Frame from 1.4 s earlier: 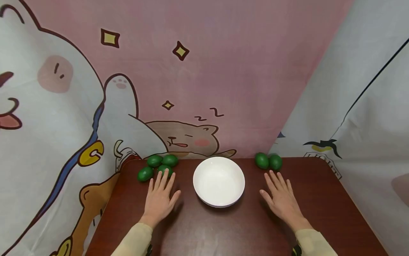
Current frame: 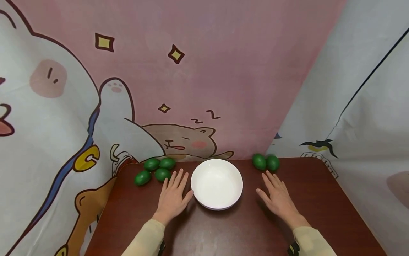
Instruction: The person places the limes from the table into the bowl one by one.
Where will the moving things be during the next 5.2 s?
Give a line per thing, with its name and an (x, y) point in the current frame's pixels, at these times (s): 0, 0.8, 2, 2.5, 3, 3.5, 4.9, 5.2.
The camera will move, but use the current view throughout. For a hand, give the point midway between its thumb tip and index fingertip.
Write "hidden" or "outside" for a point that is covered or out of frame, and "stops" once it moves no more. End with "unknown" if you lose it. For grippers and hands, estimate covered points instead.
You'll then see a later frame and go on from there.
right hand: (265, 182) (265, 180) (264, 174) (264, 169) (264, 166) (263, 163) stops

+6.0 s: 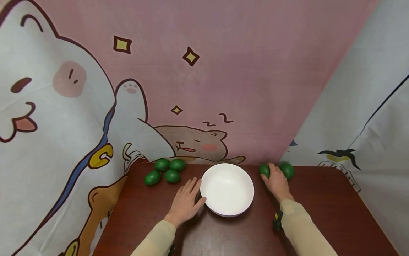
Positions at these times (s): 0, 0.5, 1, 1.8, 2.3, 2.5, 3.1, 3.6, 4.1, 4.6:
green lime: (265, 171) (266, 172) (267, 174) (269, 177) (271, 178) (271, 178) (269, 178) (267, 177) (263, 176) (260, 175)
right hand: (271, 170) (273, 172) (274, 174) (275, 177) (277, 178) (276, 178) (276, 177) (273, 177) (269, 176) (266, 176)

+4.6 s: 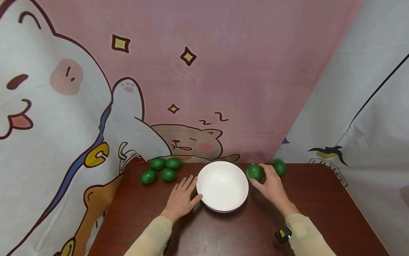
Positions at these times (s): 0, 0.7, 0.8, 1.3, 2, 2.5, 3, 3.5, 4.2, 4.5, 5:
green lime: (254, 172) (247, 171) (246, 171) (241, 174) (235, 178) (232, 183) (228, 187) (226, 190) (223, 194) (222, 195) (221, 197)
right hand: (260, 173) (253, 172) (251, 172) (246, 174) (239, 178) (236, 183) (232, 187) (230, 191) (226, 195) (225, 195) (225, 199)

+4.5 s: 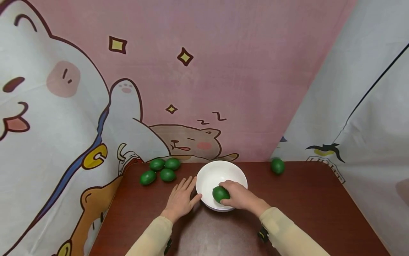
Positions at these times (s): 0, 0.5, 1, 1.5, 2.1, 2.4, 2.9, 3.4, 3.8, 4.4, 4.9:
right hand: (224, 194) (225, 198) (225, 200) (224, 200) (225, 199) (226, 197) (226, 193) (230, 191) (235, 189) (245, 183) (256, 181)

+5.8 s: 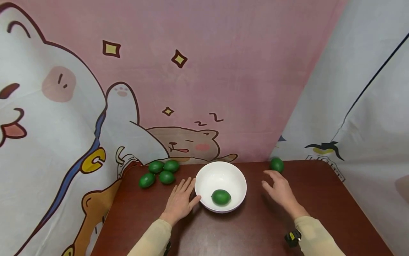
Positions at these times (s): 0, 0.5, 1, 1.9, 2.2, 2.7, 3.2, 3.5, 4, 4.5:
right hand: (269, 177) (273, 174) (278, 170) (282, 164) stops

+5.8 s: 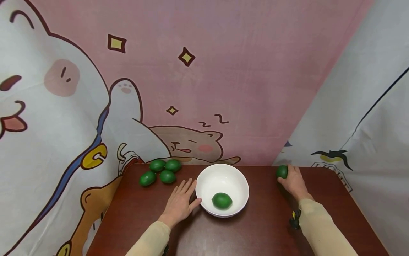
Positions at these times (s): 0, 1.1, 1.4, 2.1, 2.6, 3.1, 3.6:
green lime: (282, 172) (278, 165) (275, 163) (270, 162) (265, 164) (258, 164) (254, 165)
right hand: (289, 172) (283, 164) (280, 162) (275, 161) (270, 162) (263, 164) (258, 165)

